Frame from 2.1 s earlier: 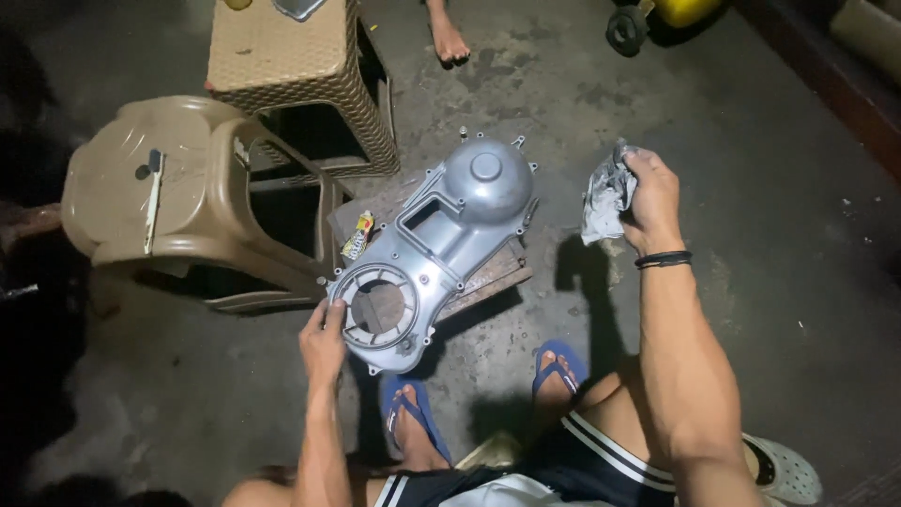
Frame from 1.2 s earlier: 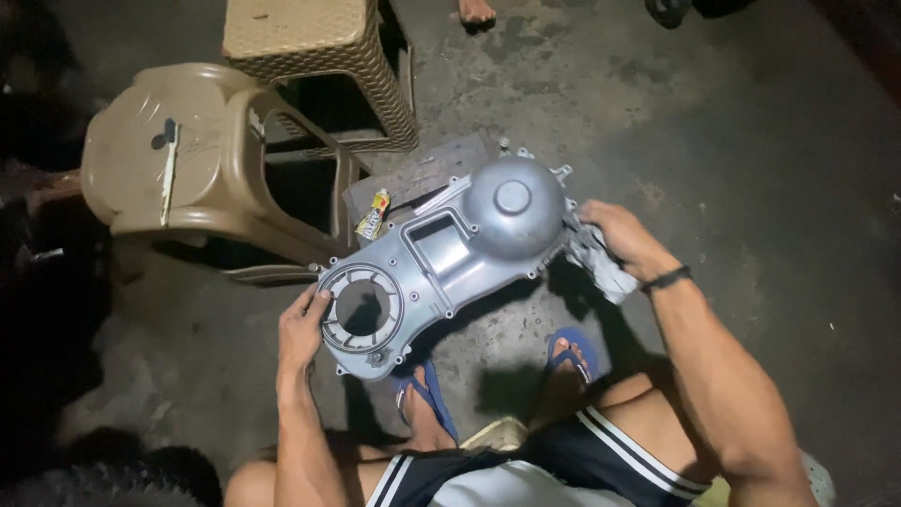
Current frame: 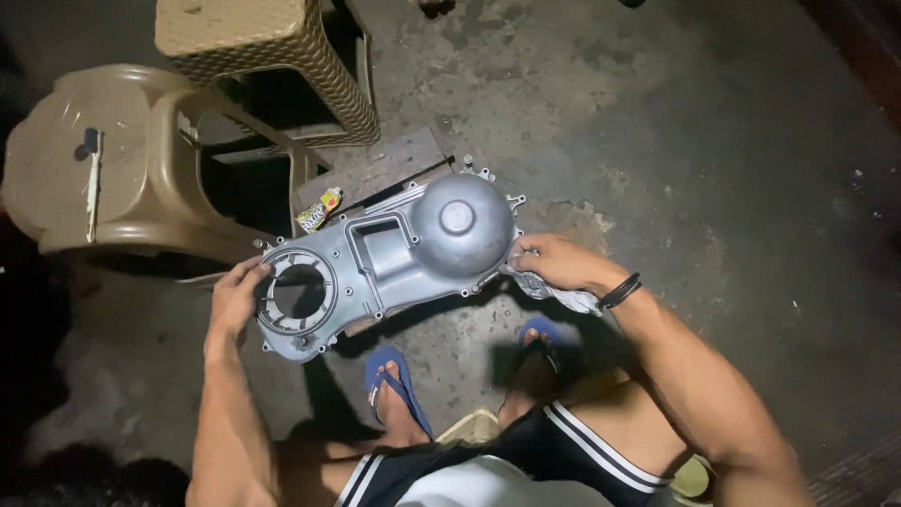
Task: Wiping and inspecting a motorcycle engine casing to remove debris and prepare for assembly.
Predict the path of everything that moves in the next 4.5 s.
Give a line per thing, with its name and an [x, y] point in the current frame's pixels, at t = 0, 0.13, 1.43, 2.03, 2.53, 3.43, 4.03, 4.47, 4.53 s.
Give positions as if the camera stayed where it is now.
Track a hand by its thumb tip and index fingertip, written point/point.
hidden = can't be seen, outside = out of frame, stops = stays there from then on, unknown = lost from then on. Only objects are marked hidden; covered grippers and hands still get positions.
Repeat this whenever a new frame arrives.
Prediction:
silver engine casing: [386, 265] [387, 264] [387, 261] [387, 261] [387, 261] [387, 261] [387, 261] [408, 256] [406, 258]
dirty gray rag: [550, 290] [550, 289] [556, 239] [577, 196] [562, 229] [489, 262] [538, 291] [522, 312] [526, 310]
small yellow and white tube: [320, 210] [320, 210] [320, 210] [311, 186] [313, 264] [320, 255] [273, 241] [258, 235] [258, 238]
left hand: [272, 267]/[268, 261] [271, 267]/[267, 262] [295, 224]/[274, 200] [316, 200]/[297, 191] [323, 273]/[315, 253] [344, 253]/[327, 235] [298, 246]/[281, 236] [280, 238]/[270, 235] [279, 239]/[268, 237]
right hand: [519, 265]/[516, 268] [516, 267]/[512, 269] [541, 226]/[540, 218] [568, 192]/[571, 181] [556, 203]/[557, 193] [485, 262]/[485, 256] [571, 253]/[565, 239] [535, 262]/[538, 257] [547, 259]/[549, 253]

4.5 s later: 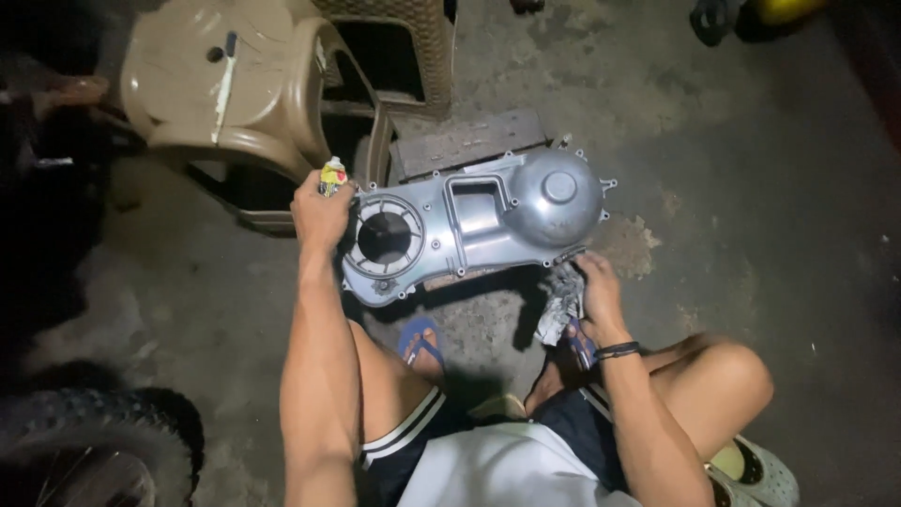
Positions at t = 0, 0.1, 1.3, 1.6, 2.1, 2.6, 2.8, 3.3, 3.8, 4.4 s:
silver engine casing: [476, 224] [472, 226] [464, 238] [468, 239] [465, 238] [461, 244] [460, 244] [472, 241] stops
dirty gray rag: [560, 301] [563, 301] [567, 290] [559, 297] [541, 303] [569, 257] [569, 243] [586, 203] [635, 229] [587, 190]
small yellow and white tube: [331, 177] [329, 181] [327, 204] [327, 204] [327, 201] [319, 259] [326, 275] [353, 274] [333, 251] [515, 205]
left hand: [352, 184]/[340, 181] [349, 185]/[337, 182] [353, 212]/[342, 204] [351, 211]/[344, 204] [356, 210]/[346, 203] [348, 256]/[340, 258] [353, 270]/[347, 271] [377, 276]/[369, 275] [361, 245]/[348, 246] [551, 217]/[523, 188]
right hand: [584, 256]/[584, 253] [595, 255]/[593, 251] [581, 238]/[595, 233] [583, 248]/[598, 247] [554, 253]/[552, 269] [567, 203]/[570, 214] [559, 193]/[568, 207] [575, 185]/[597, 178] [645, 193]/[652, 189] [611, 171]/[610, 152]

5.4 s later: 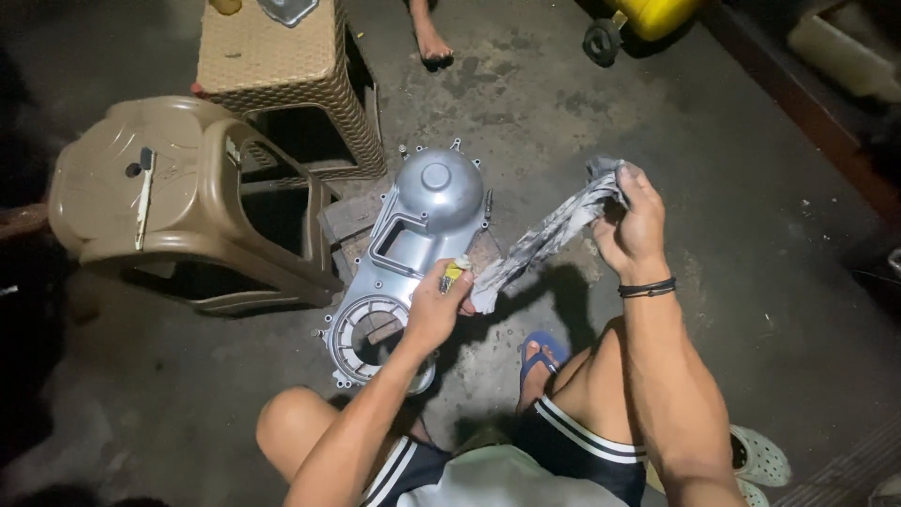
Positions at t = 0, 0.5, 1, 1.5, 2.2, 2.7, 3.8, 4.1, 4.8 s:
dirty gray rag: [550, 234] [507, 295] [481, 314] [479, 313] [505, 294] [492, 275] [343, 295] stops
small yellow and white tube: [452, 275] [420, 268] [415, 266] [421, 261] [346, 220] [337, 216] stops
left hand: [468, 273]/[466, 267] [449, 266]/[441, 262] [445, 270]/[433, 266] [441, 269]/[430, 266] [359, 232]/[343, 219] [438, 265]/[429, 228] [298, 250]/[305, 265] [303, 250]/[311, 263] [307, 250]/[315, 264]
right hand: [625, 166]/[621, 170] [487, 268]/[478, 240] [461, 286]/[454, 250] [460, 282]/[450, 247] [514, 247]/[496, 211] [505, 228]/[498, 185] [448, 255]/[477, 219] [455, 263]/[473, 234] [462, 245]/[483, 215]

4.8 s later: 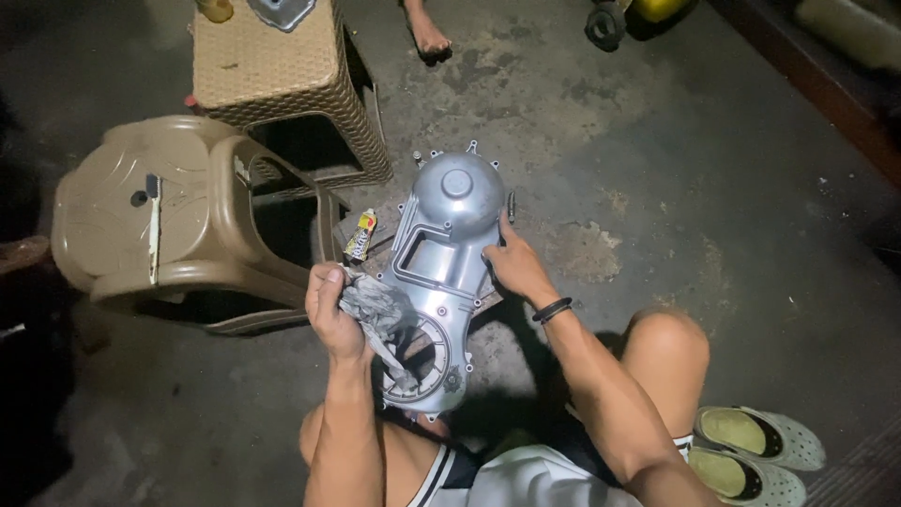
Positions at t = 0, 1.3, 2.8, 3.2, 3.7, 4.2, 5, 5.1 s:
dirty gray rag: [376, 311] [383, 315] [382, 267] [375, 259] [395, 247] [397, 249] [413, 254] [413, 255]
left hand: [335, 271]/[344, 284] [345, 275]/[352, 289] [341, 254]/[349, 249] [396, 245]/[385, 245] [420, 252]/[421, 234] [425, 248]/[417, 250] stops
right hand: [488, 248]/[506, 214] [494, 265]/[502, 222] [494, 265]/[501, 228] stops

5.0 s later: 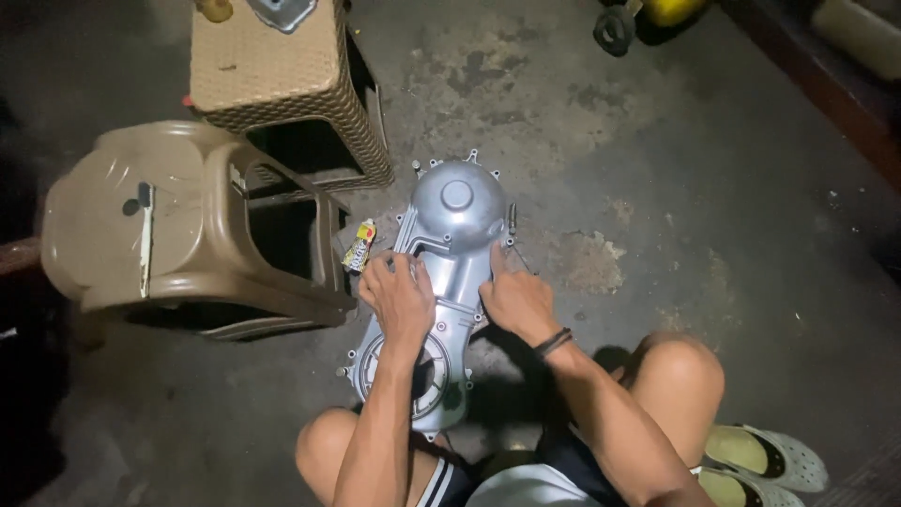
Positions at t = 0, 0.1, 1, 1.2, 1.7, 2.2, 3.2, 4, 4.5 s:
right hand: [489, 284]/[500, 247] [493, 283]/[503, 245] [496, 258]/[507, 229] [496, 260]/[507, 231] [494, 268]/[505, 237] [492, 275]/[494, 247] [494, 262]/[505, 227] [494, 270]/[503, 227] [496, 270]/[503, 223]

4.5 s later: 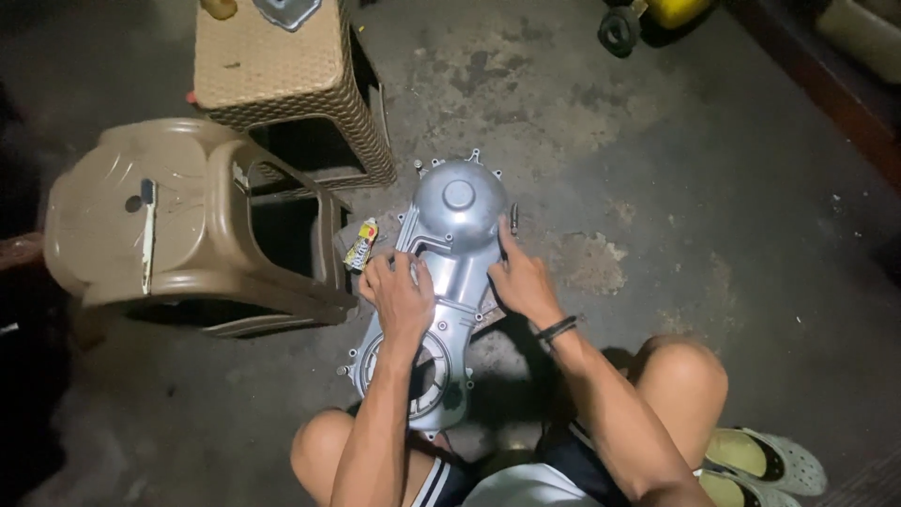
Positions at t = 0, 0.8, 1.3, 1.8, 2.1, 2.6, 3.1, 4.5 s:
right hand: [497, 268]/[504, 221] [498, 264]/[505, 222] [494, 259]/[506, 225] [499, 259]/[506, 216] [499, 252]/[504, 209] [499, 251]/[502, 210] [493, 251]/[504, 222] [503, 248]/[505, 210]

